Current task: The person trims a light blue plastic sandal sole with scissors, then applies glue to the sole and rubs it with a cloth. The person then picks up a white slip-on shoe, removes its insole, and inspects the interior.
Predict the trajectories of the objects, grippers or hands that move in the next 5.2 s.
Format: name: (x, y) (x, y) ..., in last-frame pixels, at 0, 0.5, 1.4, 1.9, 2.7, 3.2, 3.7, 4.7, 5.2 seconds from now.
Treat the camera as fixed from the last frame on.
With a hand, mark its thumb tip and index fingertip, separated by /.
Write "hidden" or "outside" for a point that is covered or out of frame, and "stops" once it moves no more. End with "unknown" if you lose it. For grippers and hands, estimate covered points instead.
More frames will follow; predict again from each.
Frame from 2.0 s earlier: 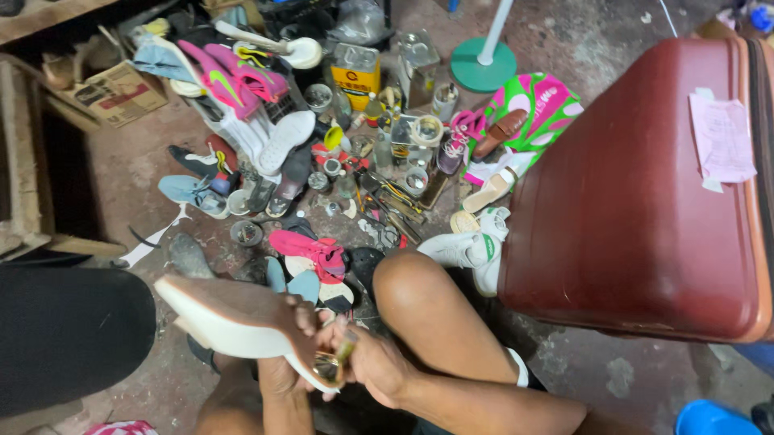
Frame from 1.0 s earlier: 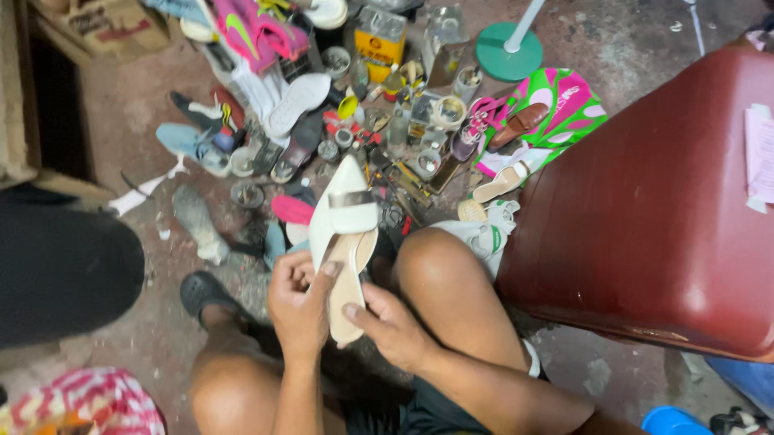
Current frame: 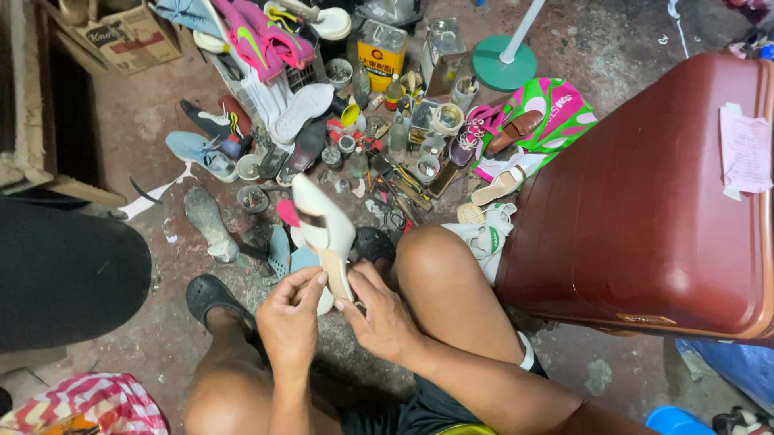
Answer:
white pointed slip-on shoe: (327, 236) (316, 241) (318, 238) (330, 222) (318, 224) (312, 261) (290, 274) (271, 292) (275, 291)
beige insole with blue underside: (336, 268) (332, 274) (322, 269) (328, 256) (326, 253) (322, 279) (308, 299) (291, 317) (294, 315)
left hand: (321, 278)/(319, 271) (317, 281)/(315, 275) (310, 274)/(313, 269) (309, 279)/(308, 273) (291, 285)/(282, 282) (283, 285)/(271, 285) (309, 283)/(235, 260) (284, 287)/(208, 273) (268, 293)/(228, 277)
right hand: (340, 302)/(336, 270) (345, 304)/(342, 276) (327, 302)/(321, 266) (331, 299)/(321, 274) (346, 295)/(329, 277) (345, 308)/(330, 305) (331, 339)/(317, 321) (326, 353)/(308, 334) (327, 351)/(310, 328)

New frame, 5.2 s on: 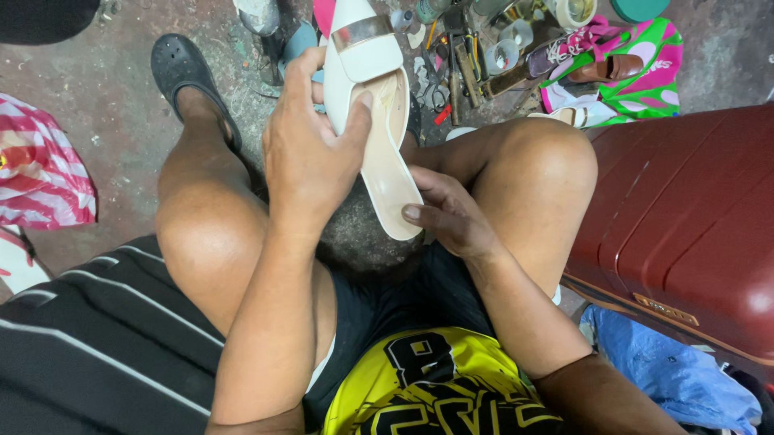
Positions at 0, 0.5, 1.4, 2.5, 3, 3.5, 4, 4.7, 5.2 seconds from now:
white pointed slip-on shoe: (373, 106) (411, 150) (431, 174) (511, 188) (494, 180) (482, 192) (436, 157) (358, 201) (321, 239)
beige insole with blue underside: (383, 151) (415, 189) (424, 207) (507, 222) (495, 211) (458, 232) (433, 195) (417, 218) (391, 240)
left hand: (365, 103)/(318, 48) (398, 133)/(372, 87) (437, 139)/(429, 110) (505, 223)/(490, 216) (496, 210)/(481, 207) (456, 255)/(429, 192) (459, 237)/(431, 194) (427, 239)/(412, 233) (391, 251)/(380, 235)
right hand: (410, 213)/(380, 175) (445, 157)/(419, 131) (513, 134)/(441, 113) (586, 163)/(511, 140) (571, 153)/(496, 130) (565, 143)/(488, 133) (523, 152)/(458, 125) (505, 202)/(435, 216) (435, 190)/(393, 224)

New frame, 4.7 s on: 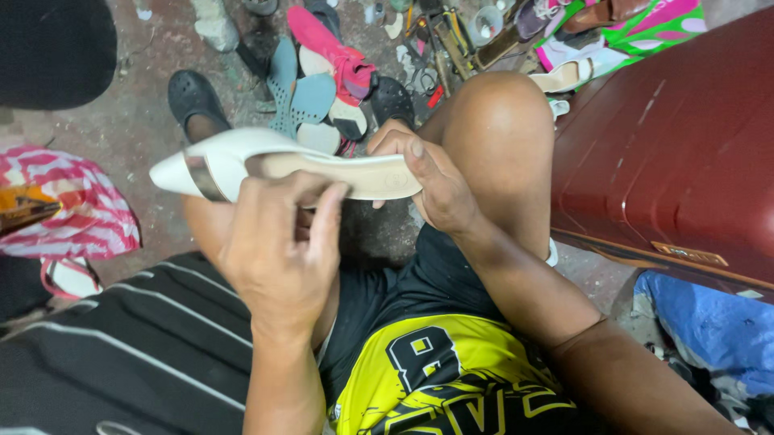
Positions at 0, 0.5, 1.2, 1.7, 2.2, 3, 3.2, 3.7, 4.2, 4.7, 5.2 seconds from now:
white pointed slip-on shoe: (281, 167) (262, 210) (257, 217) (261, 214) (251, 220) (262, 219) (253, 221) (257, 221) (276, 218) (271, 220) (267, 224)
beige insole with blue underside: (345, 176) (331, 204) (328, 211) (333, 211) (332, 212) (324, 215) (326, 216) (328, 213) (329, 218) (328, 215) (317, 219)
left hand: (338, 188)/(315, 182) (327, 212)/(308, 197) (317, 212)/(302, 203) (319, 213)/(306, 206) (317, 216)/(304, 210) (318, 218)/(302, 210) (310, 218)/(298, 210) (307, 221)/(298, 219) (346, 246)/(305, 219) (341, 240)/(305, 211) (341, 238)/(293, 202)
right hand: (420, 144)/(372, 175) (368, 150)/(342, 192) (359, 164)/(339, 199) (358, 168)/(338, 203) (354, 166)/(337, 202) (351, 174)/(344, 207) (353, 173)/(342, 201) (378, 152)/(338, 206) (388, 151)/(339, 206) (376, 158)/(343, 213) (372, 163)/(338, 210)

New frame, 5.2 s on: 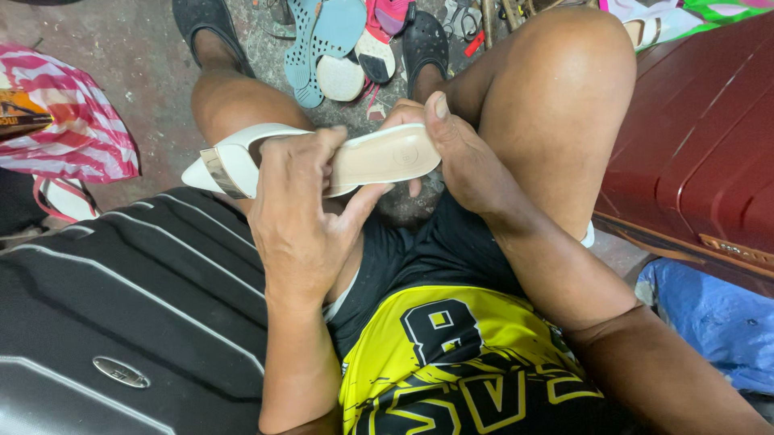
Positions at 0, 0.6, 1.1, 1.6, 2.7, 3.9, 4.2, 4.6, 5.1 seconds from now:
white pointed slip-on shoe: (302, 160) (304, 156) (305, 163) (302, 164) (299, 165) (298, 186) (307, 186) (299, 185) (310, 185)
beige insole with blue underside: (360, 161) (363, 163) (367, 171) (364, 172) (377, 175) (394, 186) (388, 180) (400, 187) (400, 181)
left hand: (385, 187)/(338, 136) (385, 182)/(343, 147) (384, 193)/(348, 156) (392, 209)/(346, 157) (358, 172)/(342, 165) (376, 185)/(362, 180) (379, 180)/(362, 169) (387, 185)/(374, 178) (396, 178)/(378, 169)
right hand: (441, 98)/(380, 154) (435, 103)/(379, 159) (430, 118)/(377, 168) (428, 120)/(378, 169) (417, 142)/(379, 173) (419, 118)/(383, 181) (425, 120)/(381, 178) (428, 122)/(386, 178) (441, 130)/(383, 179)

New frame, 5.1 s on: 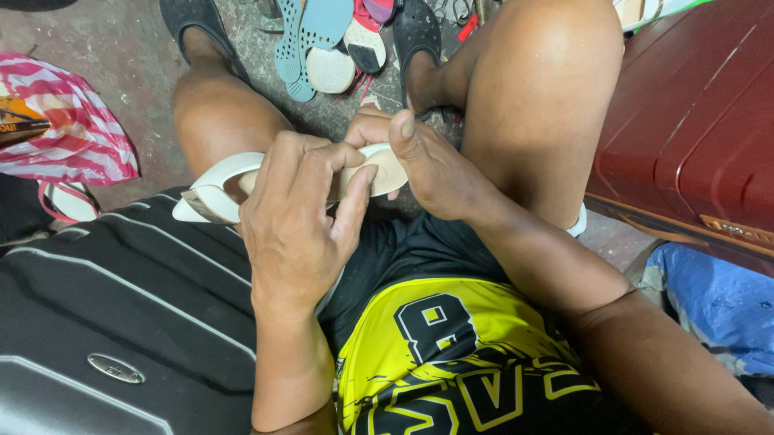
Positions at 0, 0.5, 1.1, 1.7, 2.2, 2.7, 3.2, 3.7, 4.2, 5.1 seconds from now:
white pointed slip-on shoe: (278, 181) (320, 171) (373, 183) (376, 196) (401, 210) (410, 240) (421, 250) (423, 241) (442, 259) (423, 196)
beige insole with blue underside: (373, 173) (356, 167) (386, 178) (387, 188) (413, 251) (437, 267) (446, 321) (455, 397) (445, 230) (432, 240)
left hand: (369, 170)/(347, 162) (334, 153)/(321, 156) (366, 171)/(357, 168) (380, 180)/(357, 180) (412, 227)/(406, 230) (426, 239)/(398, 205) (429, 311)/(423, 310) outside (415, 336)/(368, 231) (419, 248)/(401, 196)
right hand: (408, 118)/(360, 172) (394, 101)/(349, 156) (426, 108)/(391, 161) (407, 119)/(381, 164) (449, 116)/(412, 174) (416, 102)/(383, 176) (408, 112)/(390, 189) (427, 100)/(395, 172) (445, 108)/(474, 182) (442, 90)/(430, 159)

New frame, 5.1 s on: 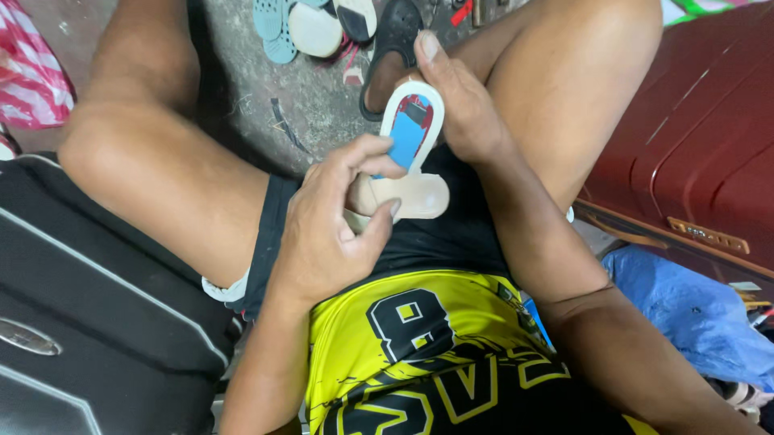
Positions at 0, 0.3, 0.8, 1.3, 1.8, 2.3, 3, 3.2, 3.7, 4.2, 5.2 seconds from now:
white pointed slip-on shoe: (399, 157) (423, 167) (439, 174) (424, 176) (379, 173) (380, 184) (372, 179) (376, 173) (369, 181) (364, 204) (359, 209)
beige insole with blue underside: (405, 196) (430, 195) (436, 218) (412, 246) (394, 231) (371, 236) (371, 209) (374, 220) (363, 241) (366, 252) (355, 247)
left hand: (390, 205)/(378, 142) (409, 216)/(424, 162) (423, 220)/(445, 183) (427, 245)/(424, 206) (426, 232)/(403, 188) (399, 209)/(395, 199) (375, 202)/(380, 190) (401, 214)/(388, 194) (387, 193)/(392, 192) (385, 232)/(401, 202) (389, 225)/(399, 212)
right hand: (431, 39)/(410, 119) (441, 44)/(407, 95) (422, 48)/(402, 106) (442, 176)/(447, 113) (448, 203)/(413, 192) (452, 192)/(409, 204) (444, 195)/(407, 186) (456, 185)/(406, 175) (448, 181)/(398, 192) (440, 196)/(401, 201) (422, 210)/(397, 205)

